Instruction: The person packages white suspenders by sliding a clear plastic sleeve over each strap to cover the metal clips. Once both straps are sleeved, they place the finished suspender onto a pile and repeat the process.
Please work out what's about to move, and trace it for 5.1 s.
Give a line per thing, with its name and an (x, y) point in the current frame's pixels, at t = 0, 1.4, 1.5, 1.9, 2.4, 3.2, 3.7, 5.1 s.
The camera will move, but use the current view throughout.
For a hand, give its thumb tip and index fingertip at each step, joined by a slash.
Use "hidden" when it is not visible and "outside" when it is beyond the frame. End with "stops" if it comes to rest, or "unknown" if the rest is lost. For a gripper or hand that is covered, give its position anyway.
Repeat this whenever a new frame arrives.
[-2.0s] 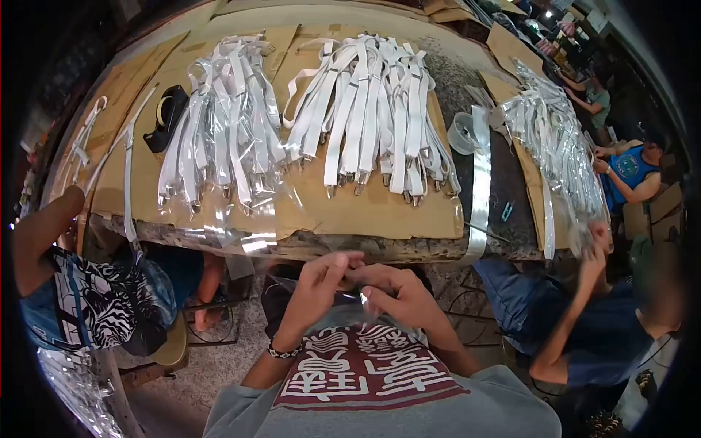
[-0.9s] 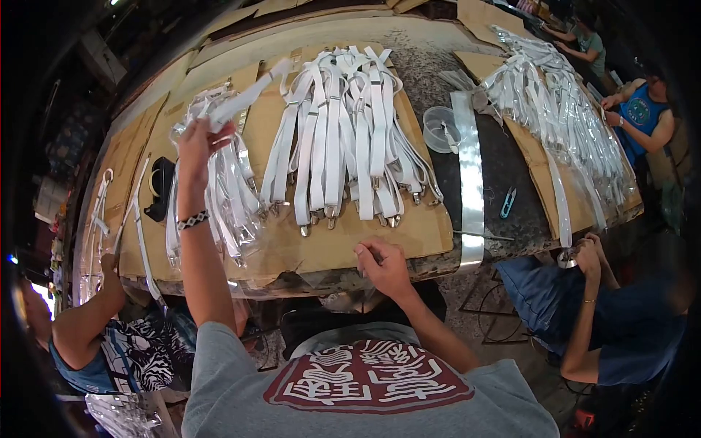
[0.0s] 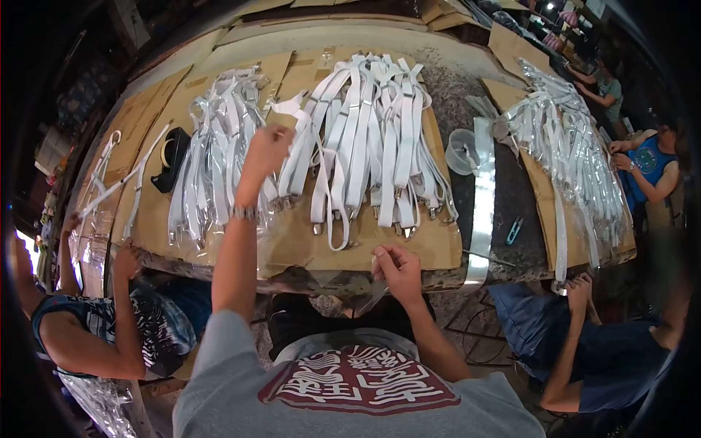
white suspender: (312, 137) (308, 39) (325, 63) (356, 82) (337, 149) (317, 138) (305, 142) (262, 211)
clear plastic sleeve: (375, 290) (378, 295) (375, 305) (378, 298) (378, 295) (373, 294) (374, 288) (327, 296)
right hand: (379, 251)/(373, 254) (382, 251)/(376, 253) (383, 251)/(378, 252) (383, 248)/(378, 251) (382, 248)/(376, 251) (383, 248)/(379, 244) (387, 247)/(381, 246) (332, 285)/(339, 299)

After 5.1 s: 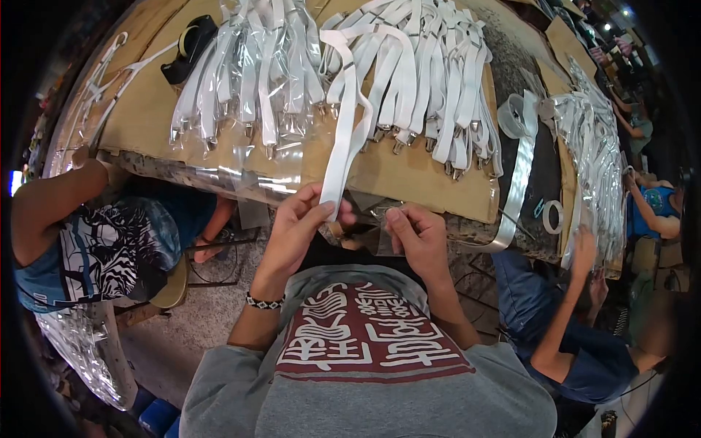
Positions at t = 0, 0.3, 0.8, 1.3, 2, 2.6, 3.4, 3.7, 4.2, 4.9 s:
white suspender: (349, 99) (354, 100) (363, 104) (371, 106) (375, 103) (381, 110) (400, 115) (403, 112) (401, 127) (388, 109)
clear plastic sleeve: (379, 224) (368, 233) (371, 237) (370, 243) (375, 237) (388, 237) (402, 245) (401, 250) (391, 267) (412, 254)
left hand: (327, 202)/(339, 190) (349, 175)/(361, 157) (361, 180)/(370, 161) (378, 186)/(379, 162) (381, 182)/(380, 160) (394, 201)/(392, 178) (395, 187)/(397, 185) (398, 184)/(404, 184) (397, 185)/(405, 191) (372, 158)/(383, 171)
right hand: (391, 212)/(391, 230) (375, 229)/(378, 237) (377, 238)/(381, 231) (379, 240)/(382, 233) (385, 241)/(388, 231) (386, 222)/(382, 211) (404, 223)/(400, 208) (400, 227)/(393, 214) (387, 221)/(378, 220) (415, 207)/(402, 207)

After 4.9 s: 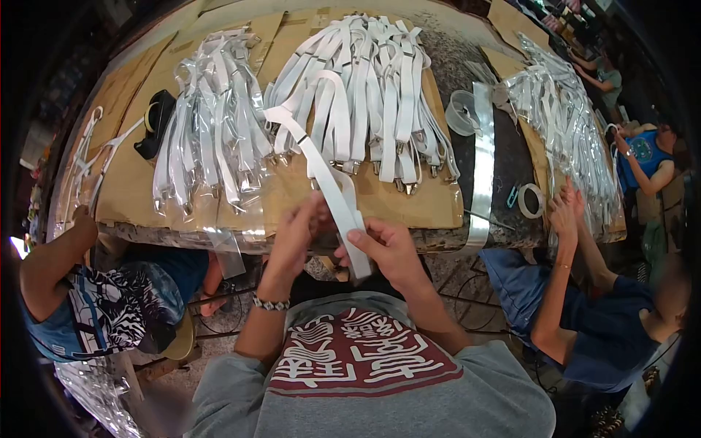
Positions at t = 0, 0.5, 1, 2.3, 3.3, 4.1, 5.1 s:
white suspender: (309, 151) (325, 166) (329, 123) (356, 121) (328, 135) (328, 143) (306, 159)
clear plastic sleeve: (361, 276) (409, 305) (387, 294) (370, 303) (352, 263) (337, 296) (325, 302)
left hand: (313, 196)/(329, 205) (281, 122)/(293, 119) (250, 7)/(287, 7) outside (354, 262)/(359, 249) (342, 279)/(350, 274) (329, 275)/(338, 272)
right hand: (353, 233)/(344, 235) (405, 274)/(392, 272) (375, 274)/(368, 269) (367, 234)/(355, 238) (370, 205)/(350, 207) (354, 194)/(346, 205) (342, 204)/(345, 208)

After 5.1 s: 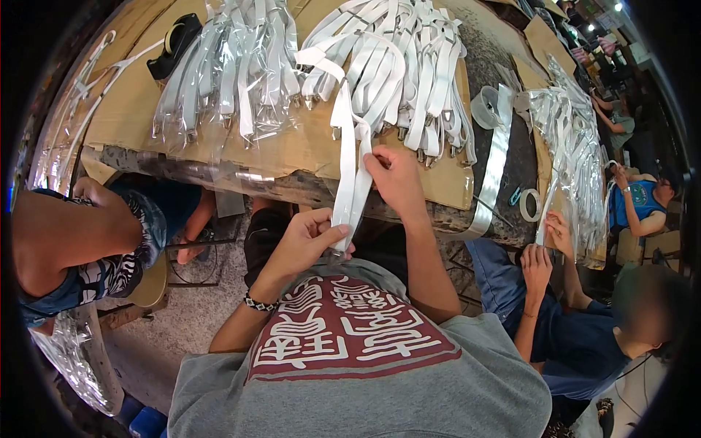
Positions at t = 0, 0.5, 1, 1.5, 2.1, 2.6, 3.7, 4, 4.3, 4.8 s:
white suspender: (345, 104) (335, 106) (357, 103) (358, 97) (317, 109) (348, 76) (364, 116) (372, 113) (398, 115) (410, 113)
clear plastic sleeve: (335, 256) (328, 257) (328, 262) (331, 229) (320, 272) (300, 240) (331, 231) (335, 232) (333, 231) (347, 227)
left hand: (346, 227)/(353, 226) (343, 226)/(348, 228) (344, 235)/(349, 229) (319, 217)/(328, 198) (328, 270)/(329, 269) (299, 239)/(308, 251) (336, 215)/(346, 225) (332, 208)/(351, 222) (299, 213)/(341, 204) (351, 208)/(361, 206)
right hand: (369, 158)/(369, 164) (345, 157)/(347, 160) (360, 146)/(357, 144) (374, 124)/(363, 123) (318, 91)/(319, 104) (361, 27)/(357, 27) (341, 200)/(338, 206) (351, 191)/(350, 191) (380, 175)/(378, 176) (398, 158)/(387, 158)

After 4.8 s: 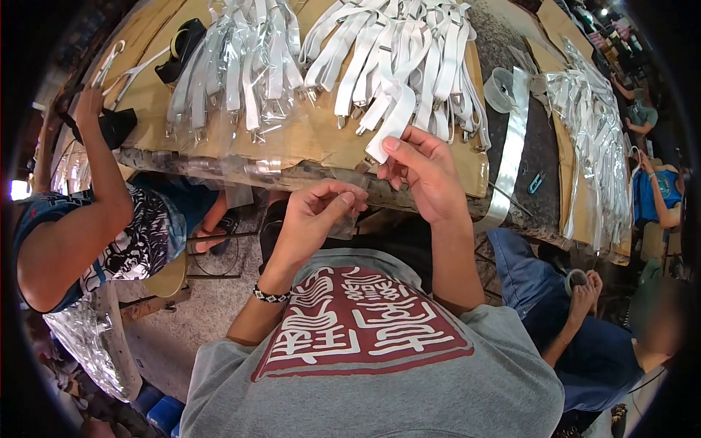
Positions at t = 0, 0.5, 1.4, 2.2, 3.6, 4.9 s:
white suspender: (401, 93) (393, 93) (369, 87) (365, 83) (323, 95) (303, 103)
clear plastic sleeve: (346, 215) (352, 217) (350, 204) (343, 196) (327, 225) (322, 214)
left hand: (349, 196)/(361, 193) (354, 203)/(366, 200) (347, 197)/(356, 204) (345, 191)/(353, 196) (325, 210)/(338, 212) (322, 209)/(332, 213)
right hand: (390, 141)/(382, 142) (379, 151)/(373, 152) (365, 147)/(358, 153) (363, 152)/(364, 148) (329, 126)/(331, 130) (314, 122)/(313, 113)

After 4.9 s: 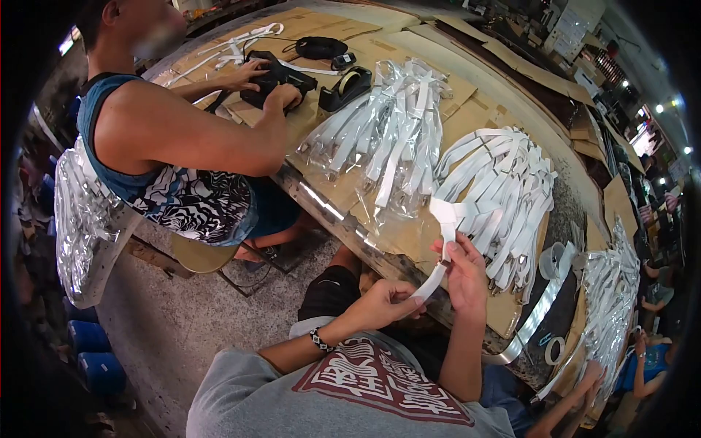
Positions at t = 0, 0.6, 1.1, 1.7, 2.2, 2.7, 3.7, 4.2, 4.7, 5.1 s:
white suspender: (449, 224) (423, 257) (439, 253) (448, 257) (472, 256) (553, 227) (503, 214) (501, 226) (506, 229) (505, 232)
clear plastic sleeve: (414, 304) (424, 301) (425, 284) hidden hidden (450, 275) (400, 254) stops
clear plastic sleeve: hidden hidden hidden hidden hidden hidden hidden (550, 323) (540, 327) (543, 342)
left hand: (421, 302)/(422, 307) (431, 304)/(434, 306) (426, 285)/(432, 284) (438, 269)/(443, 273) (459, 268)/(463, 266) (563, 233)/(560, 221) (488, 218)/(469, 224) (475, 284)/(477, 289) (472, 288)/(478, 283) (472, 289)/(481, 281)
right hand: (452, 243)/(448, 234) (438, 259)/(429, 257) (453, 260)/(458, 246) (456, 276)/(465, 260) (513, 296)/(517, 274) (467, 347)/(465, 330) (476, 311)/(468, 301) (480, 321)/(475, 317) (511, 357)/(511, 366) (547, 350)/(541, 355)

